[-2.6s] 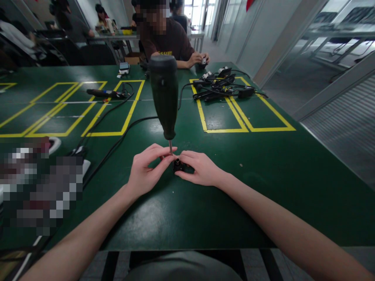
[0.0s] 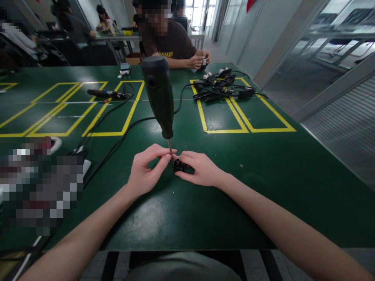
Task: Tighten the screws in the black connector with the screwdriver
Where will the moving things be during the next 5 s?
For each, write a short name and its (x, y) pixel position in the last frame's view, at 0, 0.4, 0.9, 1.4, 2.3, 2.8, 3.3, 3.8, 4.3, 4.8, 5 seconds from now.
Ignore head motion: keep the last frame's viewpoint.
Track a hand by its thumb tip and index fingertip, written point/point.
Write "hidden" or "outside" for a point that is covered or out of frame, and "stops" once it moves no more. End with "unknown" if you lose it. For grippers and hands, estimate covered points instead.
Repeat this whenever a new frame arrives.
black-handled screwdriver: (163, 108) (166, 108) (169, 108) (176, 108) (168, 109) (170, 109) (165, 108) (171, 110) (170, 108) stops

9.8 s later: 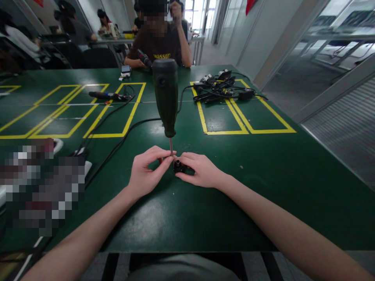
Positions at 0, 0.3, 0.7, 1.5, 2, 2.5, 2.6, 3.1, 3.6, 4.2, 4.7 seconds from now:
black-handled screwdriver: (168, 109) (168, 109) (166, 108) (161, 109) (175, 111) (174, 110) (170, 110) (160, 108) (171, 110) (168, 110) (168, 109)

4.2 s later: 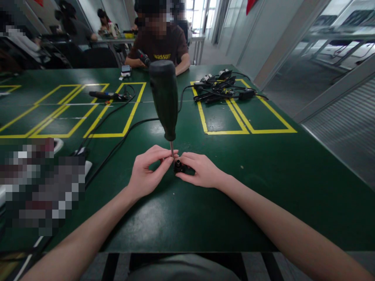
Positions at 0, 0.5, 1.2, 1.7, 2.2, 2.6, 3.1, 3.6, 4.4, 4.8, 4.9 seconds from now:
black-handled screwdriver: (168, 110) (168, 109) (162, 109) (163, 111) (158, 113) (159, 113) (160, 113) (163, 115) (162, 109) (178, 108) (173, 109)

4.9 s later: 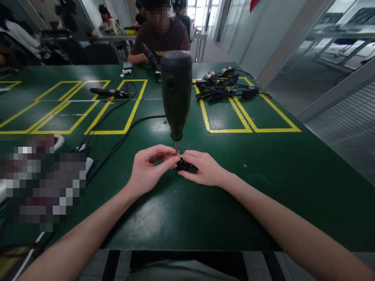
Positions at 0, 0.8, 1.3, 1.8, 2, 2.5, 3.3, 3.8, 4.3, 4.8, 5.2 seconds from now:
black-handled screwdriver: (177, 105) (177, 104) (181, 105) (173, 104) (173, 104) (161, 107) (150, 106) (132, 97) (140, 100) (148, 103) (163, 104)
left hand: (180, 159)/(178, 156) (177, 155)/(180, 155) (178, 158)/(179, 155) (178, 157)/(177, 156) (178, 157)/(179, 156) (179, 158)/(178, 158) (177, 155)/(177, 156) (168, 147)/(169, 147) (171, 150)/(171, 150) (174, 152)/(175, 153) (177, 156)/(178, 151)

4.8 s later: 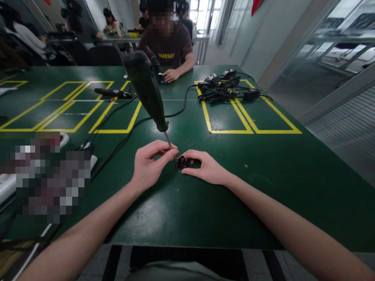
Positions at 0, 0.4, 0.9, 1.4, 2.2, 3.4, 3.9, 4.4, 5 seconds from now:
black-handled screwdriver: (153, 103) (167, 104) (173, 107) (170, 103) (175, 105) (178, 104) (170, 102) (186, 103) (179, 102)

